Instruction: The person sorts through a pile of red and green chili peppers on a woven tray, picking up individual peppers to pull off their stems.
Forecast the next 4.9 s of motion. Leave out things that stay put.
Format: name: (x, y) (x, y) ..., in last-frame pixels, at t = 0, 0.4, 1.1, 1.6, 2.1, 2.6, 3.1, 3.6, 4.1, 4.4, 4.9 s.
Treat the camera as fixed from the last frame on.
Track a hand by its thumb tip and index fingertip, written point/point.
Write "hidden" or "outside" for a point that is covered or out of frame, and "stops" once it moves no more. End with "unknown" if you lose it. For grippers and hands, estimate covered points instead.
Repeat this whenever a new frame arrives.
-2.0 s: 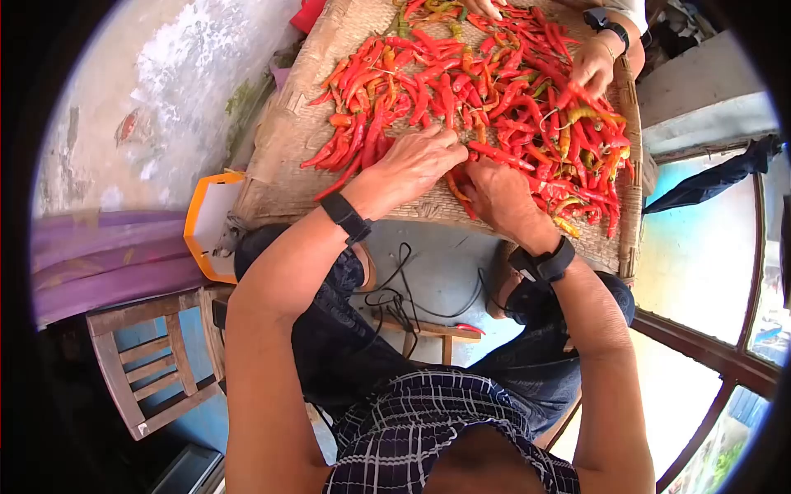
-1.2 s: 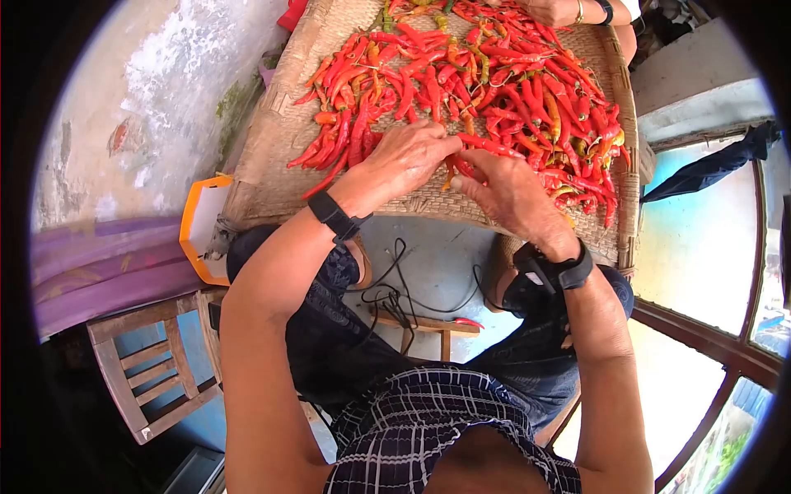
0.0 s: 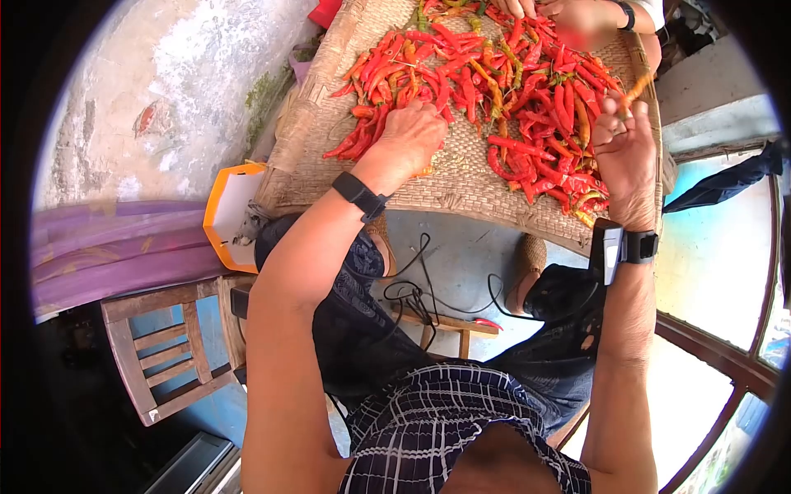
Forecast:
curved orange chili pepper: (424, 170) (424, 170) (424, 170) (424, 170) (424, 170) (424, 170) (424, 170) (424, 170) (474, 154) (500, 125) hidden
red chili pepper: hidden hidden (439, 130) (473, 143) (490, 137) hidden hidden hidden hidden hidden hidden
left hand: (427, 133)/(431, 128) (473, 141)/(484, 133) (432, 167)/(417, 134) (453, 158)/(449, 143) (464, 153)/(470, 130) (479, 148)/(477, 134) (465, 112)/(469, 109) (476, 107)/(475, 98) (469, 154)/(461, 150) (498, 147)/(489, 143) (381, 133)/(375, 113)
right hand: (634, 101)/(607, 96) (510, 147)/(514, 129) (627, 102)/(624, 98) (526, 140)/(528, 131) (516, 146)/(525, 138) (544, 143)/(537, 113) (605, 111)/(618, 85) (523, 136)/(533, 137) (557, 133)/(563, 116) (493, 160)/(496, 154) (639, 111)/(609, 100)

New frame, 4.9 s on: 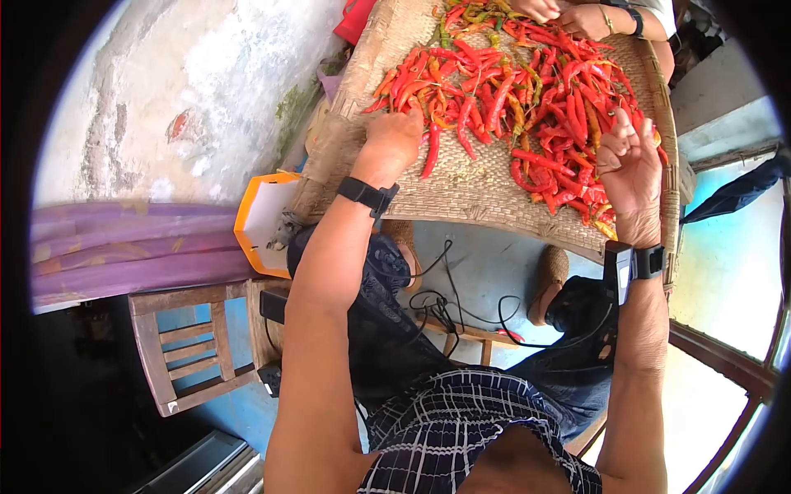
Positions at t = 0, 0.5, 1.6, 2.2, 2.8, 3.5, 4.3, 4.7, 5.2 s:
red chili pepper: hidden (475, 150) (629, 106) hidden hidden hidden hidden hidden hidden
small red chili pepper: hidden hidden (472, 168) (489, 153) hidden hidden hidden hidden hidden
left hand: (410, 147)/(404, 127) (494, 126)/(496, 108) (450, 149)/(449, 126) (471, 158)/(471, 148) (470, 163)/(494, 130) (517, 154)/(515, 132) (507, 152)/(480, 103) (503, 134)/(484, 102) (530, 112)/(514, 64)
right hand: (651, 121)/(622, 112) (521, 163)/(515, 156) (660, 112)/(629, 102) (513, 173)/(516, 152) (526, 162)/(530, 166) (510, 169)/(520, 150) (643, 114)/(630, 124) (537, 147)/(532, 154) (615, 113)/(600, 111)

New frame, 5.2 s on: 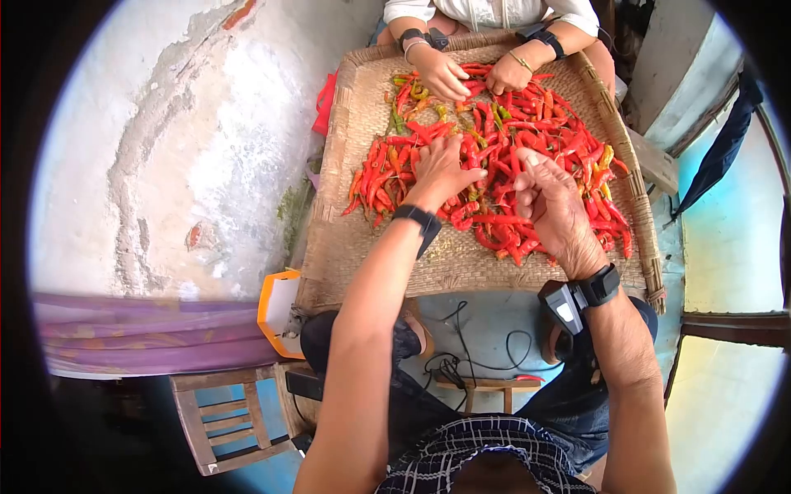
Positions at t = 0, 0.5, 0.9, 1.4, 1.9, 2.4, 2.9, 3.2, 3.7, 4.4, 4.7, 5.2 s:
yellow-green chili pepper: hidden hidden hidden (465, 194) (542, 138) hidden hidden hidden hidden hidden hidden hidden
long red chili pepper: hidden hidden (405, 203) (405, 191) (405, 178) (411, 177) (495, 132) hidden hidden hidden hidden hidden
red chili pepper: hidden hidden hidden hidden hidden (389, 181) (394, 186) (418, 198) (428, 200) hidden hidden hidden
small orange chili pepper: hidden hidden hidden hidden hidden hidden hidden hidden hidden (403, 188) (419, 197) (446, 204)
left hand: (479, 175)/(455, 135) (446, 200)/(438, 169) (415, 213)/(399, 187) (419, 222)/(428, 201) (411, 181)/(403, 173) (415, 179)/(423, 173) (417, 181)/(425, 183) (438, 190)/(444, 198) (447, 205)/(439, 197) (396, 171)/(397, 167) (412, 174)/(414, 171) (438, 190)/(445, 183)
right hand: (533, 158)/(521, 161) (549, 151)/(536, 157) (480, 206)/(482, 197) (462, 199)/(467, 206) (565, 134)/(553, 144) (445, 213)/(445, 198) (499, 156)/(491, 163) (434, 230)/(440, 237) (536, 133)/(520, 148) (484, 200)/(486, 190) (518, 149)/(531, 121) (446, 216)/(451, 221)

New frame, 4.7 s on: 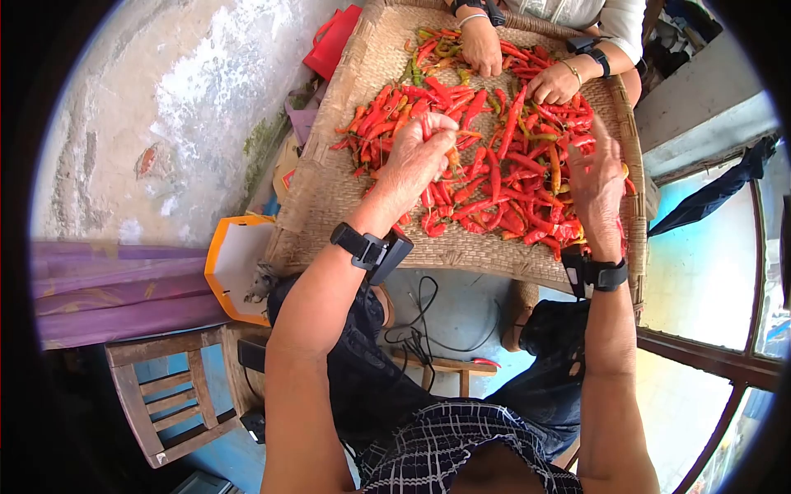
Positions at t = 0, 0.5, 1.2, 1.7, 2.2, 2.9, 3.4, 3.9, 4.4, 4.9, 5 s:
small orange chili pepper: (452, 158) (481, 174) hidden hidden hidden hidden hidden hidden hidden hidden hidden
yellow-green chili pepper: hidden hidden hidden (542, 139) (593, 150) (593, 150) (593, 150) (593, 150) (593, 150) (593, 150) hidden
red chili pepper: hidden hidden hidden hidden hidden hidden hidden hidden (465, 161) (530, 123) (586, 117)
left hand: (454, 132)/(453, 129) (480, 157)/(482, 151) (502, 186)/(502, 191) (445, 158)/(457, 138) (459, 184)/(480, 170) (476, 177)/(470, 174) (471, 137)/(475, 146) (491, 160)/(498, 166) (454, 124)/(463, 130) (434, 113)/(439, 115) (419, 105)/(432, 113)
right hand: (568, 143)/(588, 122) (480, 187)/(479, 194) (537, 159)/(528, 148) (526, 160)/(523, 174) (531, 163)/(518, 163) (491, 192)/(496, 201) (508, 175)/(507, 160) (478, 201)/(480, 184) (608, 139)/(595, 142) (534, 156)/(522, 171) (593, 134)/(570, 135)

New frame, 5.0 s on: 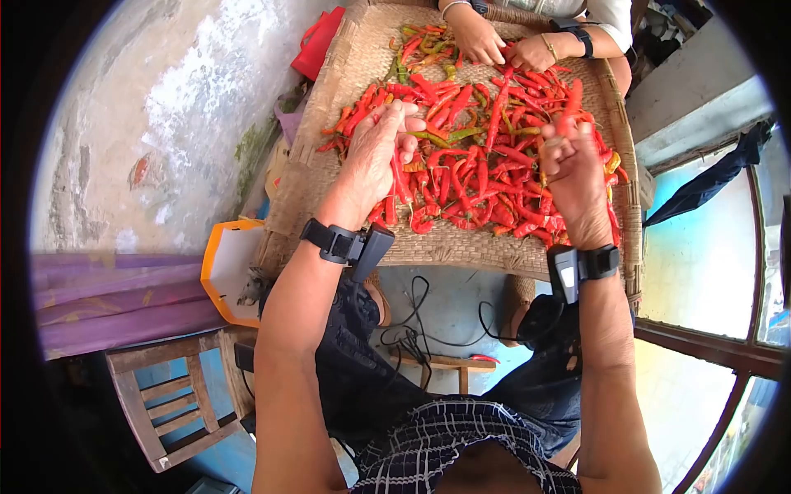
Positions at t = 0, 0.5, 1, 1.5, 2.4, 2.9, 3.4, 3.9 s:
red chili pepper: (399, 177) (446, 187) hidden hidden hidden hidden hidden hidden
red chili pepper: hidden hidden hidden hidden hidden (466, 139) (483, 170) hidden
left hand: (398, 102)/(413, 109) (444, 122)/(460, 131) (417, 184)/(446, 163) (431, 162)/(440, 142) (429, 148)/(436, 131) (444, 142)/(444, 134) (478, 186)/(473, 176) (447, 135)/(449, 139)
right hand: (579, 122)/(556, 124) (446, 210)/(451, 224) (596, 132)/(574, 129) (474, 188)/(476, 186) (499, 167)/(511, 172) (589, 130)/(601, 122) (480, 183)/(482, 178) (578, 133)/(557, 133)

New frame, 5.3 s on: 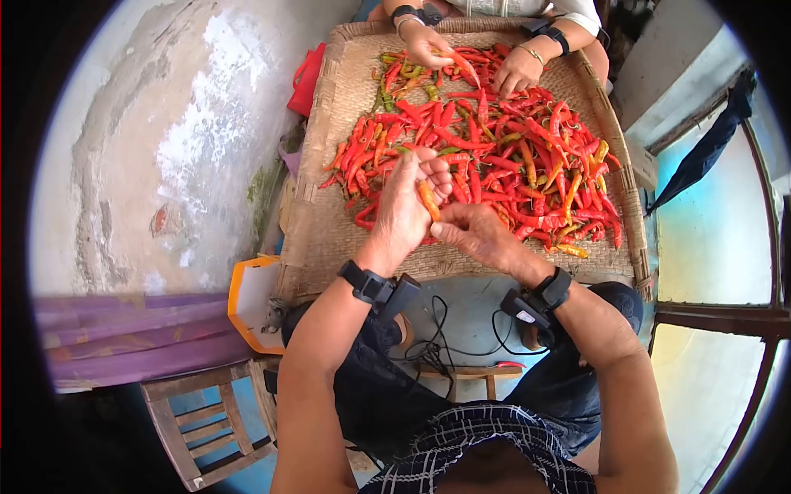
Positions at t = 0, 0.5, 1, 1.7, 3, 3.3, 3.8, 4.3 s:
short orange chili pepper: (429, 200) (566, 113) hidden hidden hidden hidden hidden hidden
curved red chili pepper: hidden hidden (467, 187) (573, 95) hidden hidden hidden hidden
left hand: (408, 152)/(428, 154) (435, 183)/(426, 154) (456, 201)/(457, 188) (425, 167)/(429, 149) (449, 180)/(456, 159) (450, 175)/(458, 156) (446, 203)/(461, 190) (453, 181)/(457, 166)
right hand: (433, 227)/(437, 231) (576, 121)/(556, 131) (485, 191)/(485, 175) (570, 119)/(572, 122) (458, 224)/(462, 209) (466, 207)/(473, 198) (529, 155)/(532, 133) (478, 206)/(475, 183)

